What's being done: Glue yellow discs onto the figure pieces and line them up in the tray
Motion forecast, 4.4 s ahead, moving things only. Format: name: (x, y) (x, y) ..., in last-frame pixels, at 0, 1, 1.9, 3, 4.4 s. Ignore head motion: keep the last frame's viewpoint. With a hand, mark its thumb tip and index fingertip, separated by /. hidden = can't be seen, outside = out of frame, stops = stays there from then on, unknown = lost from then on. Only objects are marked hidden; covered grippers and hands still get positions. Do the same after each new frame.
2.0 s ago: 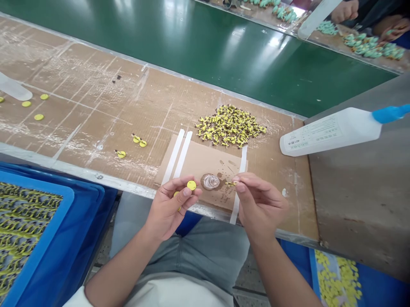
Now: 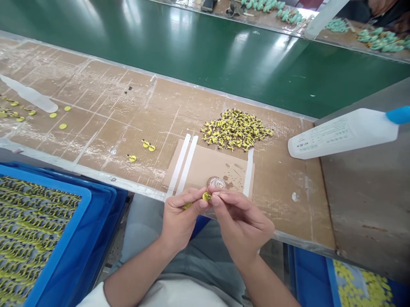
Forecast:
yellow disc: (206, 196) (204, 200) (203, 200) (159, 190) (149, 158)
yellow and black figure piece: (209, 197) (207, 200) (206, 200) (160, 188) (149, 156)
small bunch of yellow discs: (187, 206) (184, 210) (182, 216) hidden (119, 199)
left hand: (208, 203)/(206, 191) (207, 204)/(205, 198) (200, 206)/(201, 195) (152, 196)/(146, 185) (118, 177)/(121, 175)
right hand: (215, 201)/(222, 200) (213, 206)/(219, 201) (211, 201)/(218, 199) (155, 186)/(162, 182) (146, 169)/(143, 159)

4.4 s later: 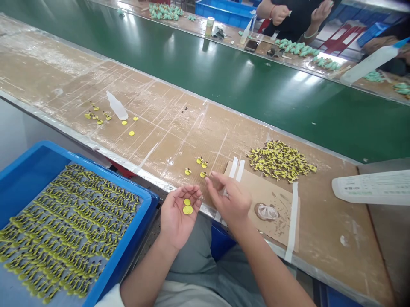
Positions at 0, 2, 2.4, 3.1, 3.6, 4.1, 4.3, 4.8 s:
yellow disc: (187, 202) (339, 276) (307, 276) (255, 219) (246, 208) stops
small bunch of yellow discs: (188, 210) (322, 280) (292, 278) (252, 241) (239, 228) stops
left hand: (184, 188)/(190, 187) (329, 251)/(321, 237) (317, 288)/(316, 266) (257, 219)/(247, 208) (246, 213)/(241, 199) stops
right hand: (209, 186)/(209, 176) (344, 282)/(333, 269) (319, 285)/(293, 242) (302, 190)/(302, 184) (298, 186)/(292, 182) (298, 183)/(289, 177) (297, 184)/(290, 176) (300, 184)/(295, 185)

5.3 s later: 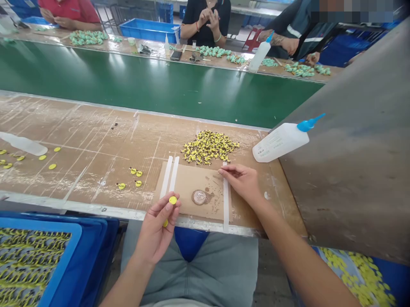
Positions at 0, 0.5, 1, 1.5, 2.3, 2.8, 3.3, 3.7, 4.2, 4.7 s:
yellow disc: (173, 200) (177, 189) (177, 190) (175, 190) (176, 191) (188, 200) (192, 205) stops
yellow and black figure piece: (220, 170) (218, 176) (202, 192) (199, 194) (203, 193) (201, 199) (197, 204) stops
small bunch of yellow discs: (166, 223) (170, 210) (171, 208) (170, 208) (170, 207) hidden hidden hidden hidden hidden
left hand: (173, 205)/(169, 193) (176, 192)/(173, 183) (176, 194)/(175, 185) (173, 192)/(175, 183) (175, 194)/(175, 184) (187, 202)/(188, 193) (191, 206)/(192, 198) stops
right hand: (220, 171)/(221, 169) (223, 178)/(223, 175) (208, 196)/(206, 192) (206, 197)/(205, 193) (209, 198)/(206, 193) (208, 201)/(210, 197) (202, 207)/(204, 203) (202, 207)/(203, 204) stops

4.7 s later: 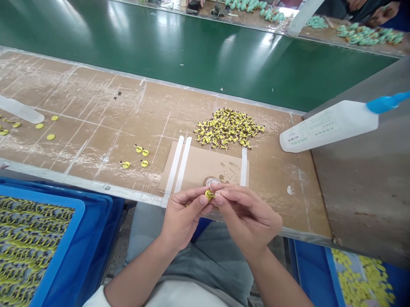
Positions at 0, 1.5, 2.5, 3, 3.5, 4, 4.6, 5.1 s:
yellow disc: (209, 195) (209, 197) (207, 198) (204, 198) (177, 195) (152, 185) (150, 160) (153, 159)
yellow and black figure piece: (212, 196) (211, 198) (210, 199) (207, 198) (179, 195) (152, 185) (149, 158) (152, 157)
small bunch of yellow discs: hidden hidden hidden (181, 214) (154, 212) (130, 204) (119, 204) (120, 206)
left hand: (209, 196)/(209, 187) (209, 199)/(208, 190) (207, 203)/(207, 193) (202, 206)/(202, 194) (177, 202)/(175, 192) (149, 190)/(149, 178) (117, 183)/(123, 180) (119, 183)/(127, 182)
right hand: (219, 199)/(223, 197) (218, 202)/(222, 198) (215, 199)/(217, 197) (210, 198)/(213, 195) (180, 193)/(185, 192) (151, 181)/(156, 178) (148, 161)/(148, 158) (141, 197)/(130, 189)

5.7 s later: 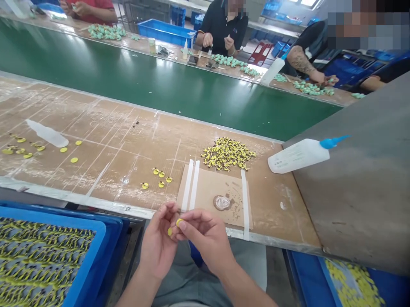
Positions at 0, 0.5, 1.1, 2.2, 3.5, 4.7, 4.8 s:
yellow disc: (179, 223) (199, 234) (190, 217) (196, 200) (205, 196) (208, 199) (210, 201)
yellow and black figure piece: hidden hidden hidden (242, 175) (229, 199) (241, 199) (241, 201)
left hand: (169, 209)/(173, 204) (198, 240)/(198, 226) (188, 217)/(189, 211) (198, 203)/(192, 193) (205, 197)/(205, 191) (207, 200)/(206, 192) (209, 202)/(209, 194)
right hand: (180, 224)/(179, 221) (204, 231)/(198, 232) (239, 201)/(235, 196) (246, 176)/(242, 174) (234, 203)/(236, 199) (244, 200)/(246, 192) (244, 202)/(248, 196)

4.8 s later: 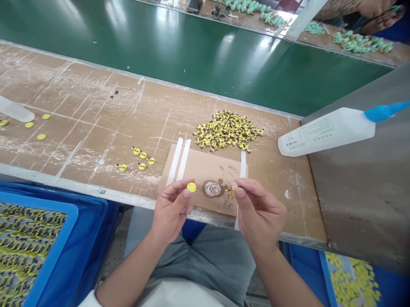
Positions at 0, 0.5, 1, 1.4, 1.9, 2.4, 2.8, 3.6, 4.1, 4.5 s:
yellow disc: (192, 188) (198, 195) (198, 196) (198, 196) (197, 196) (196, 198) (196, 201) (199, 203) (198, 207) (197, 209)
yellow and black figure piece: (231, 189) (207, 196) (203, 197) (203, 197) (201, 197) (199, 198) (200, 201) (202, 203) (202, 206) (201, 207)
left hand: (190, 189)/(192, 179) (196, 196)/(199, 185) (197, 199)/(198, 186) (199, 200)/(199, 187) (198, 199)/(198, 187) (196, 203)/(196, 191) (196, 205)/(197, 193) (197, 210)/(199, 195) (195, 215)/(199, 201) (192, 213)/(197, 201)
right hand: (235, 191)/(240, 184) (214, 200)/(217, 194) (210, 201)/(212, 196) (210, 201)/(212, 195) (208, 202)/(210, 197) (206, 204)/(208, 199) (207, 206)/(208, 201) stops

